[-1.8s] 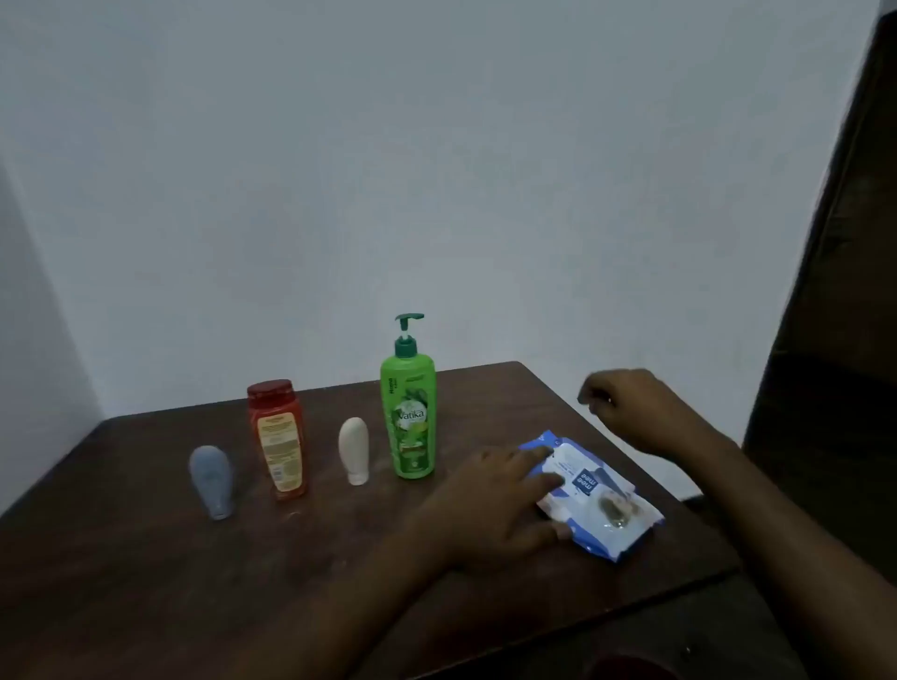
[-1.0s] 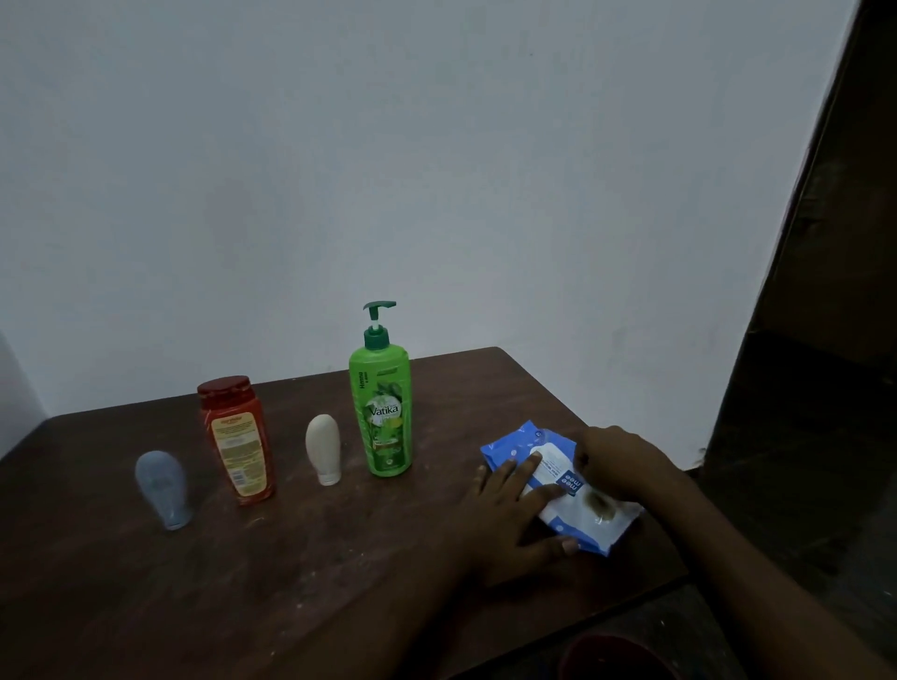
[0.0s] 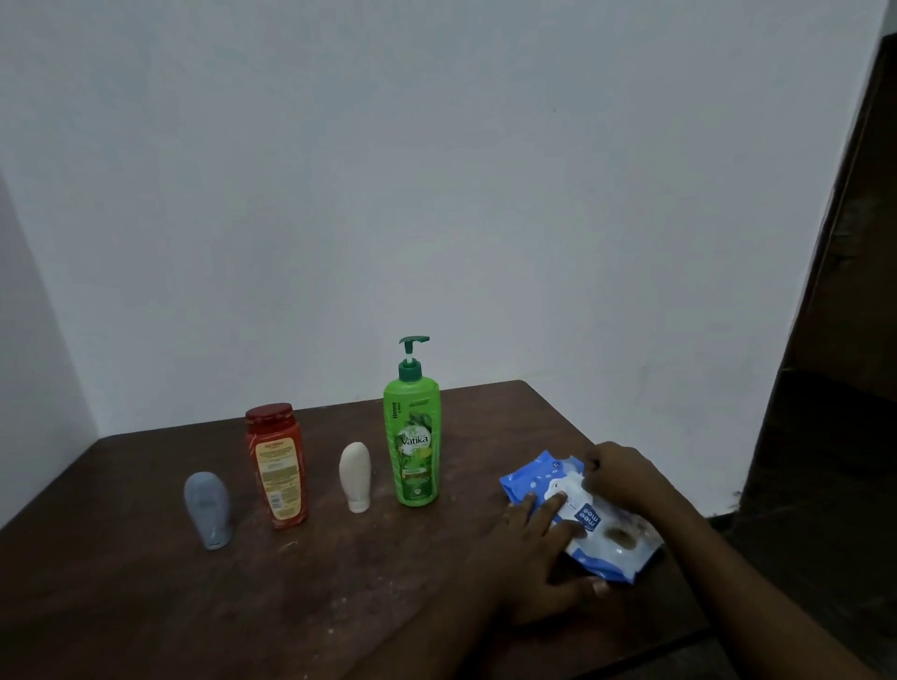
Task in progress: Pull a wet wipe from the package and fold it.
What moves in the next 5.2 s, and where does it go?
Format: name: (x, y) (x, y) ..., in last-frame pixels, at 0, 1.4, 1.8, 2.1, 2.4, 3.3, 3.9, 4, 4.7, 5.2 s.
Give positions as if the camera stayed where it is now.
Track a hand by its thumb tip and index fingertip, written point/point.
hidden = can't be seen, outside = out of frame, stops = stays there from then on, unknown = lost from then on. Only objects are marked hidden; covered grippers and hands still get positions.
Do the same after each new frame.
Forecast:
white wet wipe: hidden (612, 432) (600, 456) (593, 470) (589, 453) (661, 400) (636, 431) (624, 432) (535, 435) (523, 456)
white wet wipe: hidden hidden hidden hidden (573, 465) (580, 473) (575, 502) (566, 512) stops
left hand: (598, 582)/(581, 521) (598, 546)/(577, 504) (594, 416)/(603, 428) (591, 438)/(586, 434) (567, 431)/(566, 438) (547, 464)/(569, 460) (541, 462)/(539, 466) (548, 442)/(553, 460) (530, 427)/(527, 411) (497, 426)/(492, 405)
right hand: (596, 478)/(598, 479) (620, 392)/(616, 399) (606, 417)/(601, 420) (602, 433)/(596, 422) (604, 424)/(599, 414) (700, 362)/(708, 348) (660, 380)/(659, 366) (646, 385)/(646, 368) (568, 391)/(555, 396) (514, 419)/(502, 372)

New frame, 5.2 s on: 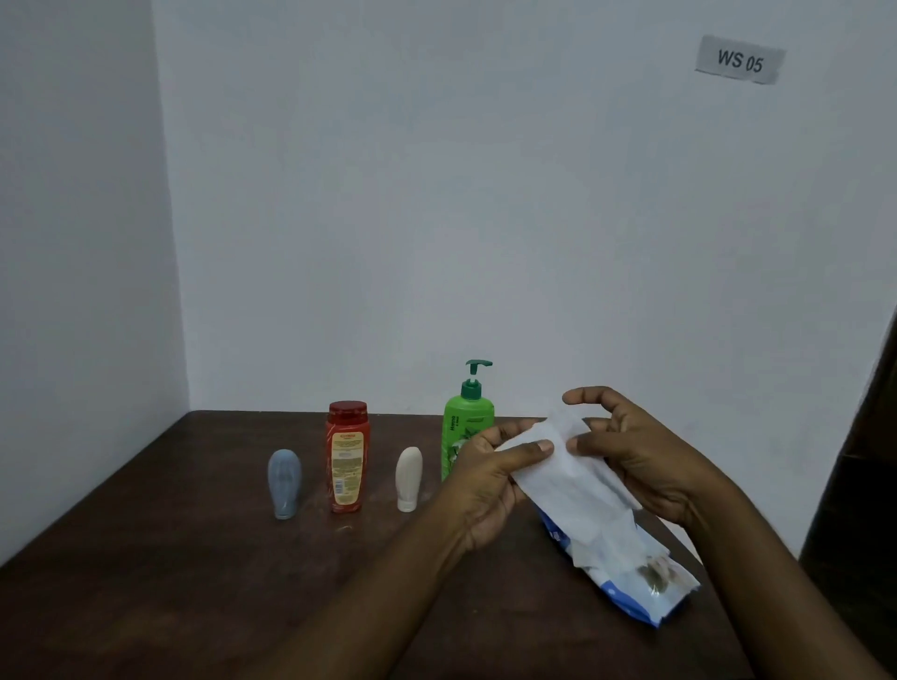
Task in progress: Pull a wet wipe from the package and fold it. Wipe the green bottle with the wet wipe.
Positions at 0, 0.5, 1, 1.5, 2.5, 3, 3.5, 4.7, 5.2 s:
white wet wipe: (572, 477) (529, 464) (516, 456) (490, 446) (493, 480) (491, 414) (499, 442) (475, 540) (555, 399)
left hand: (552, 446)/(546, 429) (521, 430)/(519, 405) (480, 426)/(469, 383) (440, 420)/(448, 384) (461, 399)/(471, 403) (484, 417)/(452, 340) (468, 429)/(483, 414) (493, 536)/(482, 517) (439, 389)/(438, 386)
right hand: (567, 442)/(561, 401) (567, 454)/(525, 461) (546, 455)/(538, 430) (562, 427)/(535, 429) (490, 439)/(492, 451) (514, 413)/(498, 397) (533, 415)/(512, 415) (487, 532)/(469, 523) (562, 407)/(560, 405)

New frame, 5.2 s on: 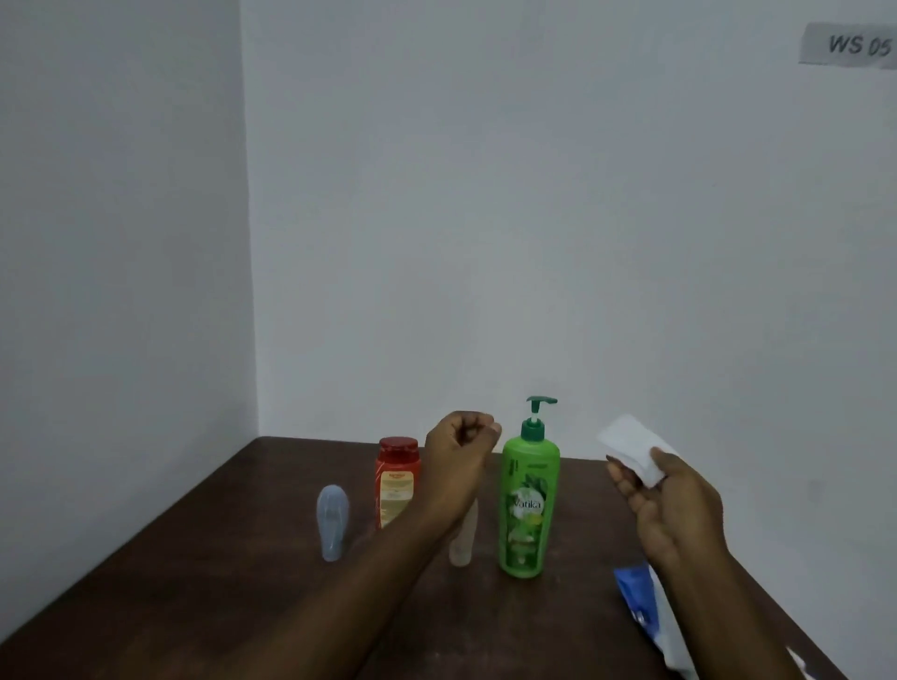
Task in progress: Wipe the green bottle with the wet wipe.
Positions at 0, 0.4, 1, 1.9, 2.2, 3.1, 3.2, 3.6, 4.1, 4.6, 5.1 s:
green pump bottle: (528, 502) (531, 503) (534, 527) (520, 580) (525, 585) (507, 590) (526, 506) (513, 583) (512, 531) (518, 591) (518, 582)
white wet wipe: (635, 446) (617, 466) (636, 482) (570, 485) (538, 498) (502, 506) (485, 527) (526, 532) (492, 561) (498, 522) (489, 672)
left hand: (494, 429)/(493, 426) (543, 421)/(540, 443) (546, 442)/(552, 451) (499, 452)/(523, 484) (508, 451)/(539, 485) (510, 456)/(551, 473) (508, 455)/(545, 471) (504, 455)/(533, 473) stops
right hand: (644, 456)/(642, 453) (624, 462)/(623, 459) (641, 479)/(646, 473) (584, 478)/(570, 464) (543, 513)/(525, 483) (510, 543)/(505, 484) (497, 573)/(484, 519) (543, 568)/(536, 515) (497, 623)/(487, 569) (525, 566)/(502, 514) outside/(488, 643)

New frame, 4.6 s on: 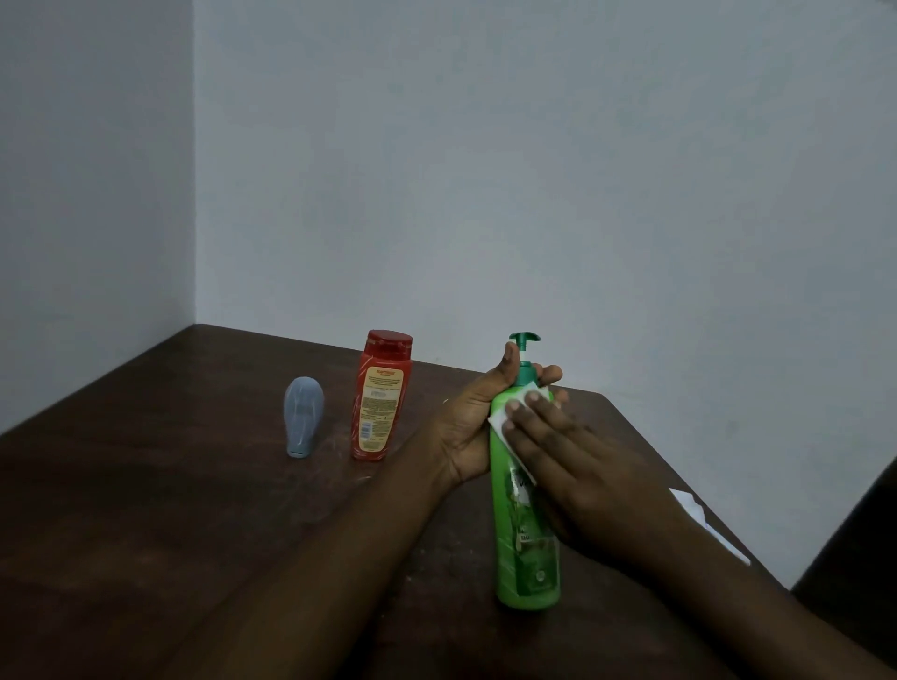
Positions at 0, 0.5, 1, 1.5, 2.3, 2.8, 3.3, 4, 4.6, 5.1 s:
white wet wipe: (510, 425) (501, 568) (505, 424) (493, 473) (563, 399) (552, 398) (541, 398) (536, 479) (514, 586) (507, 439)
left hand: (519, 352)/(553, 380) (529, 350)/(557, 378) (523, 346)/(559, 379) (521, 350)/(552, 379) (520, 349)/(565, 382) (542, 353)/(571, 375) (540, 355)/(563, 375) (509, 353)/(534, 381) (517, 352)/(537, 382) (523, 354)/(535, 385)
right hand: (536, 469)/(516, 417) (548, 608)/(505, 541) (544, 463)/(510, 427) (537, 513)/(501, 479) (569, 413)/(545, 385) (558, 394)/(529, 398) (563, 405)/(548, 420) (533, 507)/(535, 460) (521, 628)/(510, 583) (503, 504)/(498, 444)

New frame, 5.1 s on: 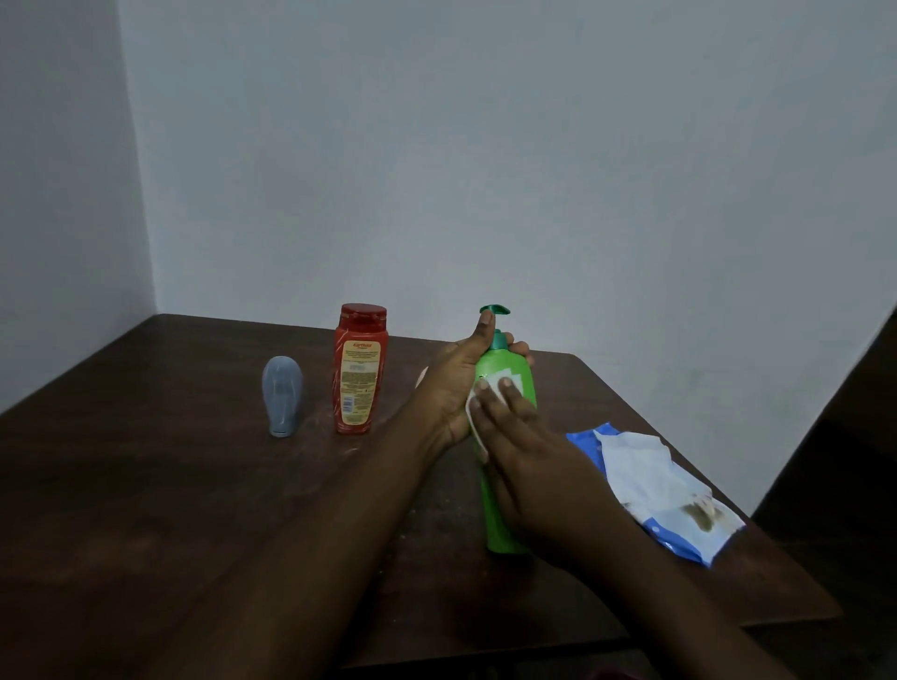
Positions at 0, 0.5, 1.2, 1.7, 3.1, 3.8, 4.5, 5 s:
green pump bottle: (502, 435) (510, 433) (506, 422) (514, 438) (516, 426) (519, 436) (533, 438) (536, 429)
white wet wipe: (486, 398) (546, 467) (544, 432) (543, 407) (509, 478) (570, 468) (581, 463) (594, 447)
left hand: (496, 317)/(510, 347) (481, 314)/(507, 341) (462, 306)/(491, 334) (488, 313)/(515, 344) (500, 311)/(520, 337) (524, 314)/(529, 331) (524, 355)/(549, 334) (553, 367)/(548, 328)
right hand: (487, 459)/(478, 404) (551, 513)/(537, 450) unknown

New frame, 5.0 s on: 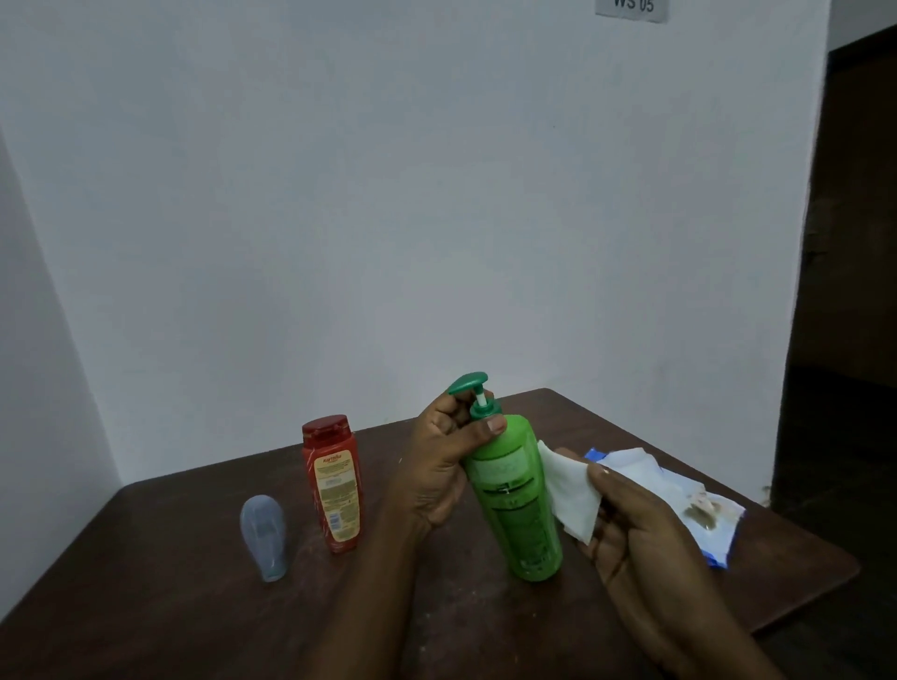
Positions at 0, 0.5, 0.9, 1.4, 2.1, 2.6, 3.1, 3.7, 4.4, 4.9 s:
green pump bottle: (513, 491) (508, 499) (511, 504) (494, 503) (512, 510) (499, 512) (517, 514) (505, 511) (538, 581) (528, 518)
white wet wipe: (570, 491) (509, 426) (518, 443) (550, 562) (523, 476) (569, 620) (503, 458) (504, 461) (489, 452) (504, 460)
left hand: (507, 427)/(494, 390) (499, 410)/(491, 393) (502, 411)/(497, 400) (477, 402)/(469, 402) (485, 404)/(482, 404) (473, 403)/(472, 407) (482, 403)/(482, 411) (482, 401)/(488, 404) (495, 400)/(508, 388) (494, 406)/(495, 394)
right hand: (592, 471)/(554, 455) (522, 426)/(506, 403) (517, 421)/(504, 414) (531, 529)/(542, 552) (517, 438)/(517, 457) (541, 580)/(567, 584) (497, 413)/(516, 424) (512, 478)/(511, 461) (489, 480)/(488, 462) (518, 436)/(513, 434)

